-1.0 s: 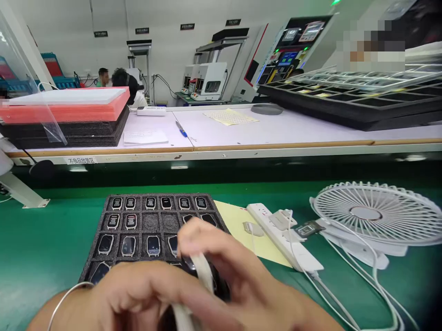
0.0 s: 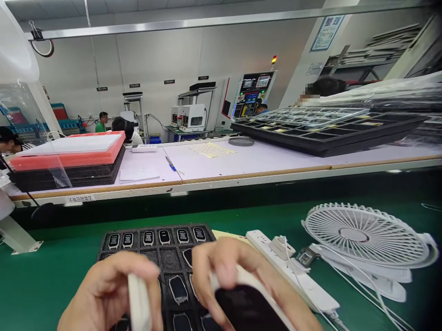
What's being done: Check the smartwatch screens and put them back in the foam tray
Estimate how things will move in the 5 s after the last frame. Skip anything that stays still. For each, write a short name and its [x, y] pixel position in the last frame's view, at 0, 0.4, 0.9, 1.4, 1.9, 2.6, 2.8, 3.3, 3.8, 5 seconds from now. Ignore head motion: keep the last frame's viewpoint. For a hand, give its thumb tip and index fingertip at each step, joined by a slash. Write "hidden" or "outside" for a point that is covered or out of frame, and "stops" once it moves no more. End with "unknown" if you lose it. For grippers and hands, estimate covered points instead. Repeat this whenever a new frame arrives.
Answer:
silver square smartwatch: [139, 302] [139, 215] [141, 211] [146, 209] [147, 217] [149, 217] [150, 217] [145, 214] [147, 216] [152, 216]
silver square smartwatch: [250, 303] [176, 214] [170, 208] [167, 211] [169, 217] [170, 216] stops
left hand: outside/[149, 269] [151, 222]/[142, 199] [152, 218]/[143, 195] [149, 213]/[144, 191] [142, 217]/[146, 198] [152, 227]/[148, 195] [153, 229]/[148, 197] [151, 224]/[145, 195] [151, 220]/[148, 201] [155, 223]/[152, 199]
right hand: outside/[216, 284] [187, 221]/[169, 197] [176, 200]/[164, 194] [173, 203]/[163, 198] [174, 219]/[163, 203] [175, 225]/[164, 203] [174, 227]/[163, 203] [173, 228]/[164, 202] [171, 225]/[163, 204] [169, 227]/[164, 203]

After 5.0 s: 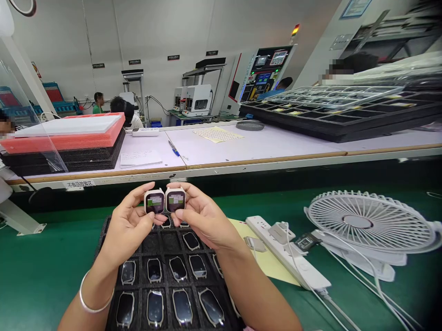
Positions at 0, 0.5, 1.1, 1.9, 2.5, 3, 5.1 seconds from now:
silver square smartwatch: [154, 201] [156, 204] [152, 194] [139, 112] [145, 155] [151, 259] [134, 226]
silver square smartwatch: [175, 200] [177, 201] [171, 194] [169, 111] [174, 152] [170, 256] [186, 227]
left hand: [158, 209]/[154, 184] [157, 205]/[157, 187] [150, 198]/[150, 178] [149, 129]/[136, 82] [161, 167]/[147, 133] [159, 269]/[154, 244] [133, 224]/[140, 214]
right hand: [172, 213]/[168, 188] [171, 206]/[169, 191] [179, 185]/[165, 182] [177, 108]/[164, 89] [176, 168]/[168, 136] [172, 266]/[163, 244] [185, 229]/[178, 219]

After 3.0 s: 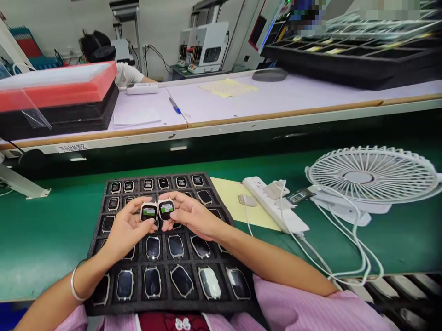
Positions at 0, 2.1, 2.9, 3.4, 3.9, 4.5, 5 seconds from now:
silver square smartwatch: [148, 212] [130, 185] [152, 201] [153, 205] [153, 205] [149, 204] [150, 204]
silver square smartwatch: [166, 210] [183, 185] [167, 200] stops
left hand: [156, 219]/[151, 201] [129, 183]/[136, 175] [157, 208]/[152, 193] [157, 207]/[154, 197] [157, 205]/[154, 198] [157, 204]/[152, 198] [157, 208]/[152, 196]
right hand: [168, 217]/[160, 200] [181, 186]/[175, 178] [167, 209]/[163, 193] [165, 205]/[163, 197] [168, 206]/[164, 197] [165, 204]/[164, 197] [166, 208]/[163, 195]

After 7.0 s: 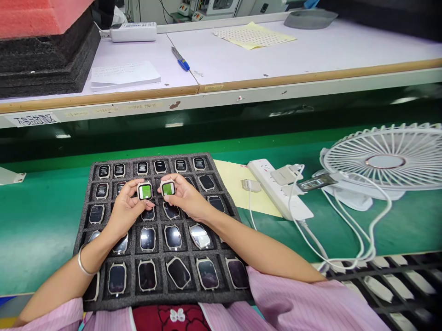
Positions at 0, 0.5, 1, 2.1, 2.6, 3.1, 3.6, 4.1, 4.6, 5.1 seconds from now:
left hand: [151, 200]/[143, 182] [151, 201]/[144, 182] [146, 192]/[142, 182] [147, 198]/[141, 180] [142, 189]/[141, 185] [142, 196]/[141, 181] [141, 188]/[141, 187] [152, 202]/[143, 183] [147, 198]/[143, 182] [141, 190]/[142, 182]
right hand: [163, 200]/[163, 181] [165, 200]/[163, 180] [164, 190]/[161, 179] [163, 196]/[160, 178] [163, 196]/[160, 179] [162, 196]/[159, 179] [163, 190]/[163, 186] [169, 195]/[161, 178] [166, 198]/[161, 177] [166, 198]/[160, 179]

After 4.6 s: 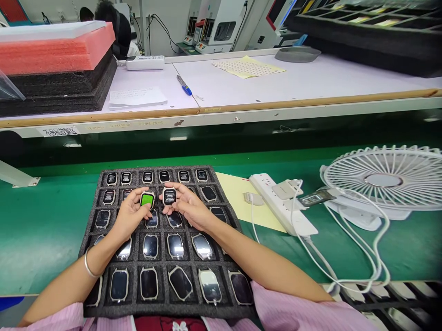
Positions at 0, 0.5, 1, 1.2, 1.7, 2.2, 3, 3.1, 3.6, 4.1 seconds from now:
left hand: [153, 204]/[149, 189] [147, 196]/[147, 189] [149, 202]/[146, 190] [151, 205]/[143, 184] [151, 200]/[149, 186] [153, 192]/[152, 178] [149, 202]/[147, 193] [150, 200]/[148, 190] [169, 195]/[164, 169] [167, 187]/[160, 170]
right hand: [170, 205]/[165, 185] [170, 205]/[165, 187] [170, 205]/[165, 187] [170, 205]/[165, 187] [166, 206]/[165, 183] [168, 201]/[163, 185] [165, 182]/[163, 173] [166, 181]/[164, 172] [166, 190]/[163, 168] [177, 182]/[168, 176]

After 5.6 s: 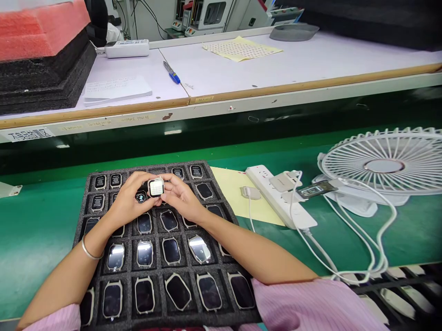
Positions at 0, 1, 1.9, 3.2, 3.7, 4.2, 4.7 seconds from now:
silver square smartwatch: [156, 188] [160, 193] [156, 188] [164, 194] [161, 191] [164, 194] [159, 188]
left hand: [154, 195]/[159, 179] [159, 200]/[164, 185] [153, 193]/[158, 179] [162, 200]/[167, 180] [156, 197]/[163, 174] [161, 200]/[168, 177] [157, 194]/[161, 172]
right hand: [158, 195]/[156, 180] [162, 181]/[162, 188] [154, 199]/[157, 182] [159, 188]/[163, 188] [154, 203]/[160, 185] [160, 188]/[162, 190] [158, 199]/[156, 182]

